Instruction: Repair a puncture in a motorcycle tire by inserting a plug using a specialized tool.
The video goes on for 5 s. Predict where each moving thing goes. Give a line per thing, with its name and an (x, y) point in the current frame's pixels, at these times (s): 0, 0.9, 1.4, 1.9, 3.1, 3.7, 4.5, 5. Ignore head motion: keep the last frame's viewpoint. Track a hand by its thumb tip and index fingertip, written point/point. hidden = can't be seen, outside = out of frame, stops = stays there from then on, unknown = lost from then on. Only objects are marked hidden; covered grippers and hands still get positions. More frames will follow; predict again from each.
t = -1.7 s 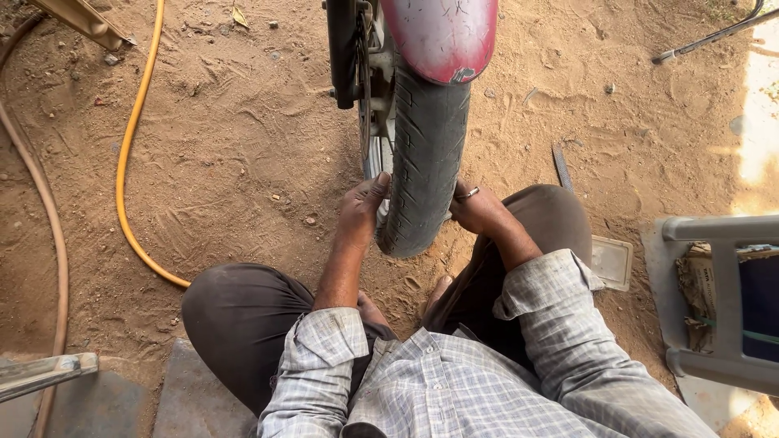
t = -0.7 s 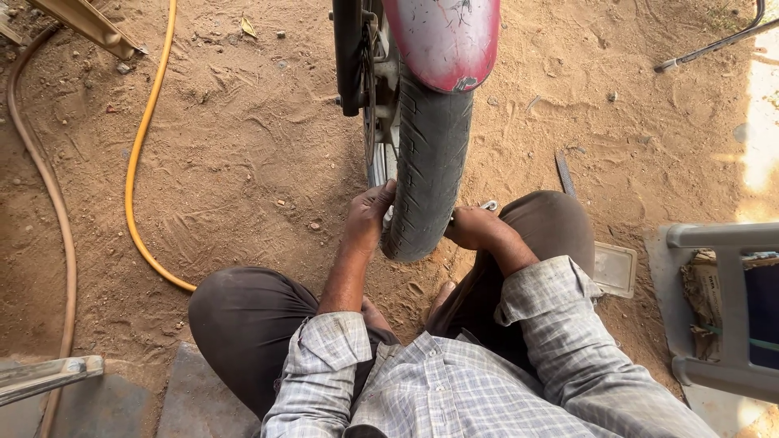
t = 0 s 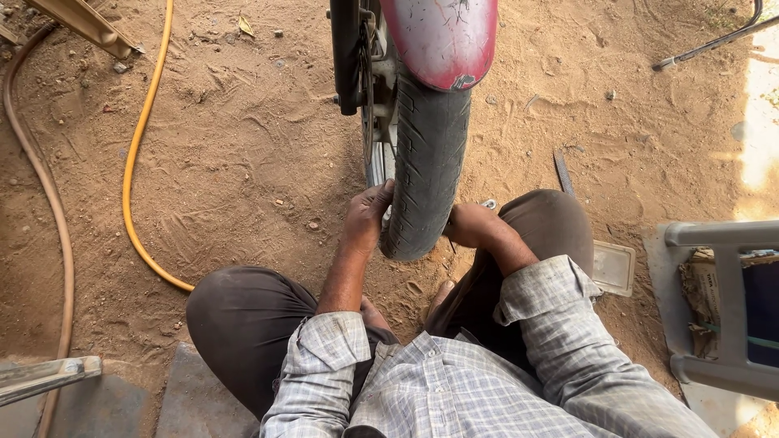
thin metal pick tool with bent handle: (450, 240) hidden hidden hidden (465, 168) (462, 160) (501, 148) (511, 181)
left hand: (387, 184)/(403, 194) (387, 186)/(403, 191) (387, 185)/(403, 191) (388, 184)/(404, 195) (390, 181)/(406, 195) (383, 190)/(396, 167) (410, 190)/(407, 141) (439, 183)/(434, 151)
right hand: (437, 233)/(446, 228) (437, 209)/(434, 207) (447, 185)/(443, 185) (458, 174)/(448, 171) (475, 186)/(478, 173) (477, 185)/(473, 170) (502, 178)/(495, 175) (498, 178)/(496, 169)

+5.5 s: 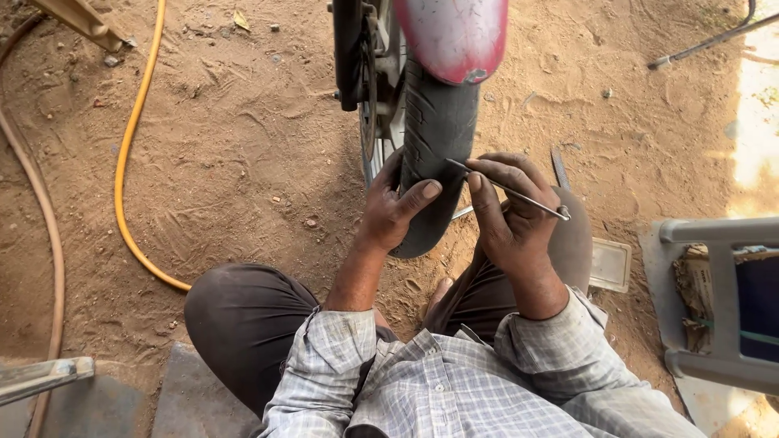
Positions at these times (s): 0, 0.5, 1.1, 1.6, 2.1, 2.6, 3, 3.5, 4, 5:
thin metal pick tool with bent handle: (509, 190) (508, 198) (497, 218) (498, 221) (497, 218) (503, 171) (514, 179) (509, 181) (480, 198) (479, 199)
left hand: (434, 188)/(425, 147) (432, 190)/(422, 148) (391, 182)/(410, 162) (395, 185)/(416, 171) (394, 182)/(417, 167) (392, 180)/(417, 166) (390, 181)/(404, 162) (395, 177)/(417, 201) (387, 177)/(417, 188) (396, 187)/(414, 166)
right hand: (472, 175)/(472, 163) (472, 183)/(470, 176) (464, 198)/(463, 187) (462, 201)/(463, 190) (456, 196)/(457, 186) (466, 176)/(458, 184) (481, 187)/(469, 187) (487, 167)/(478, 163) (452, 181)/(441, 175) (451, 184)/(440, 181)

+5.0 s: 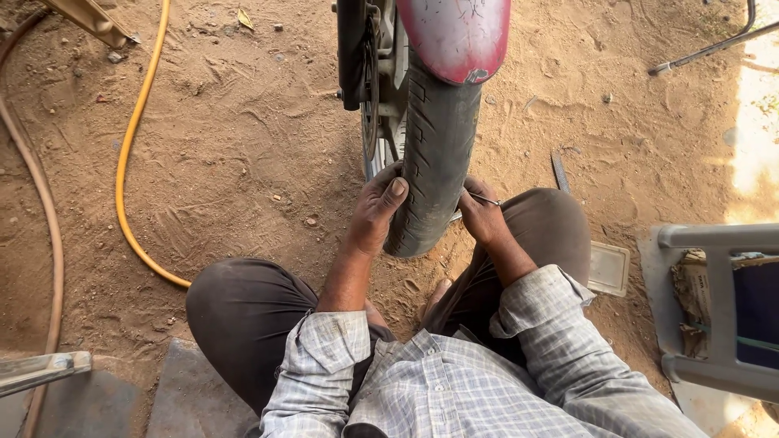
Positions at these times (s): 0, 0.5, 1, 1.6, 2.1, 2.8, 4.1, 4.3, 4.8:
thin metal pick tool with bent handle: (482, 198) (483, 198) (489, 200) (485, 198) (462, 213) (465, 209) stops
left hand: (401, 182)/(418, 162) (393, 181)/(396, 153) (392, 182)/(395, 153) (393, 177)/(395, 159) (393, 176)/(399, 156) (401, 193)/(401, 143) (392, 198)/(383, 182) (397, 197)/(384, 182) (400, 188)/(384, 182)
right hand: (454, 182)/(443, 179) (455, 181)/(445, 181) (461, 178)/(449, 177) (456, 179)/(449, 172) (430, 216)/(429, 209) (431, 215)/(432, 205) (436, 214)/(435, 206) stops

